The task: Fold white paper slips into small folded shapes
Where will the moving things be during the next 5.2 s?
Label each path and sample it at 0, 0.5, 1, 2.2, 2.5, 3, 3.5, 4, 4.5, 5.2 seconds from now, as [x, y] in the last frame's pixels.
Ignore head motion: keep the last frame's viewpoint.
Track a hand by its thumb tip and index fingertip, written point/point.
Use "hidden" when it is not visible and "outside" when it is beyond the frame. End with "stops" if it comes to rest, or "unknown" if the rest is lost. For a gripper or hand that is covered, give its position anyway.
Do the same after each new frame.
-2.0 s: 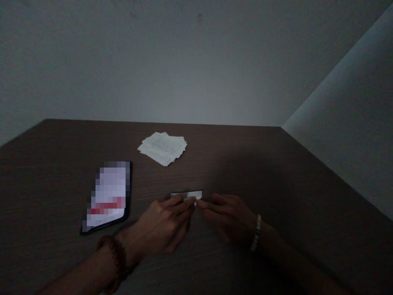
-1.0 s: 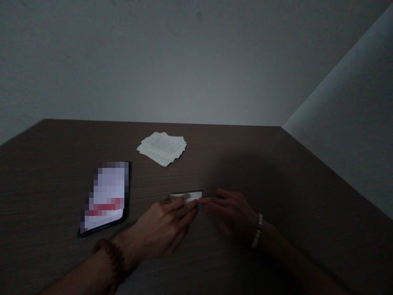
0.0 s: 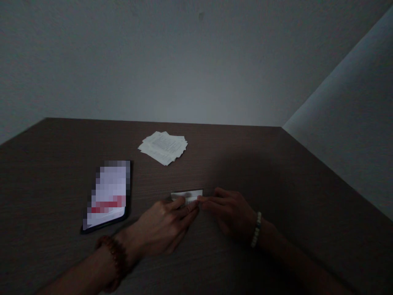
folded white paper slip: [190, 197] [190, 198] [190, 201] [192, 205] [192, 206] [191, 205] [190, 206] [194, 198] stops
left hand: [186, 225]/[199, 210] [186, 226]/[199, 211] [175, 205]/[189, 188] [184, 202]/[189, 205] [184, 203]/[186, 207] [181, 207]/[181, 211] [180, 205]/[174, 212] [184, 216]/[199, 202] [184, 214]/[186, 203] [183, 218]/[196, 199]
right hand: [215, 213]/[202, 211] [214, 213]/[204, 210] [212, 211]/[203, 209] [199, 200]/[201, 200] [201, 207]/[201, 203] [199, 202]/[200, 203] [199, 202]/[198, 202] [202, 196]/[200, 197] [202, 196]/[200, 196] [202, 201]/[195, 202]

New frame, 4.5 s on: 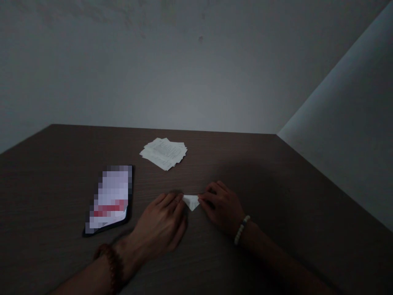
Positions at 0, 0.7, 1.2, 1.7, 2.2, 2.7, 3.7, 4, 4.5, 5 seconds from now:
left hand: [184, 216]/[186, 206] [183, 220]/[195, 202] [183, 220]/[194, 203] [184, 217]/[194, 203] [184, 212]/[190, 206] [185, 206]/[188, 203] [184, 210]/[187, 208] [183, 206]/[186, 202] [183, 206]/[184, 205] [183, 207]/[186, 201]
right hand: [201, 199]/[199, 199] [201, 204]/[194, 205] [204, 205]/[192, 205] [209, 198]/[205, 195] [203, 200]/[203, 196] [199, 203]/[197, 197] [201, 215]/[194, 212] [199, 218]/[194, 218] [197, 214]/[194, 210] [198, 213]/[196, 198]

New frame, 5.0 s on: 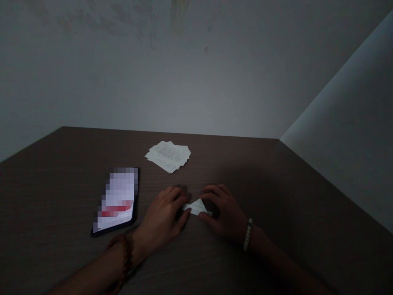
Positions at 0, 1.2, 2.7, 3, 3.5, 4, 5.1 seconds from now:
left hand: [188, 210]/[191, 203] [187, 209]/[190, 211] [186, 212]/[191, 216] [186, 215]/[188, 220] [187, 219]/[186, 225] [185, 217]/[186, 220] [187, 220]/[185, 223]
right hand: [202, 216]/[201, 201] [203, 210]/[200, 204] [200, 217]/[191, 213] [201, 216]/[191, 211] [201, 217]/[189, 209] stops

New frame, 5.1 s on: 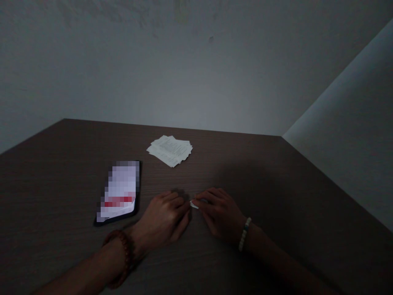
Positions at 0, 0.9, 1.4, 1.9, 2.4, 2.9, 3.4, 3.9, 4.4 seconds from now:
left hand: [188, 213]/[186, 216] [189, 212]/[186, 219] [187, 208]/[186, 213] [190, 207]/[194, 198] [192, 217]/[197, 211] [191, 212]/[194, 211] [192, 209]/[193, 212] [191, 209]/[193, 213] [190, 206]/[190, 211]
right hand: [201, 211]/[189, 203] [203, 212]/[189, 204] [203, 210]/[194, 203] [206, 218]/[194, 211] [206, 212]/[199, 202] [204, 213]/[199, 204] [203, 212]/[199, 205] [203, 210]/[201, 208] [203, 212]/[199, 211]

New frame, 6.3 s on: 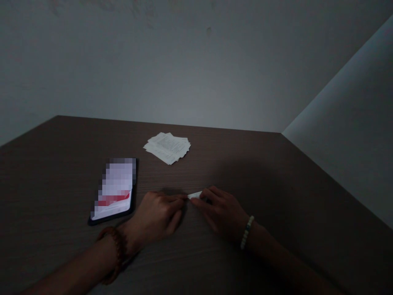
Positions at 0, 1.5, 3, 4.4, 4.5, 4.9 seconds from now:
left hand: [181, 210]/[186, 209] [180, 206]/[187, 207] [180, 191]/[184, 193] [187, 195]/[191, 189] [188, 197]/[191, 188] [189, 199]/[192, 186]
right hand: [203, 210]/[190, 201] [210, 191]/[206, 190] [201, 206]/[201, 207] [198, 202]/[195, 200] stops

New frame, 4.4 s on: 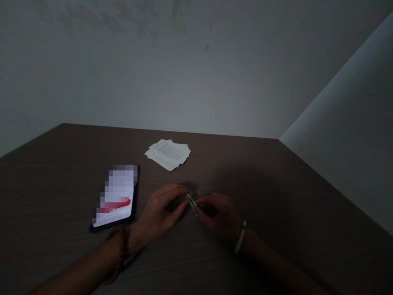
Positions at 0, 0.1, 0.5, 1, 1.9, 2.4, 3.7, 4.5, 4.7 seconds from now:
folded white paper slip: [192, 204] [193, 204] [193, 204] [193, 207] [194, 207] [194, 207] [194, 212] stops
left hand: [187, 201]/[190, 195] [188, 203]/[191, 194] [189, 205]/[192, 192] [186, 205]/[193, 197] [186, 210]/[195, 206] [185, 211]/[193, 208] [183, 215]/[197, 203] [184, 217]/[197, 203] [189, 213]/[195, 204]

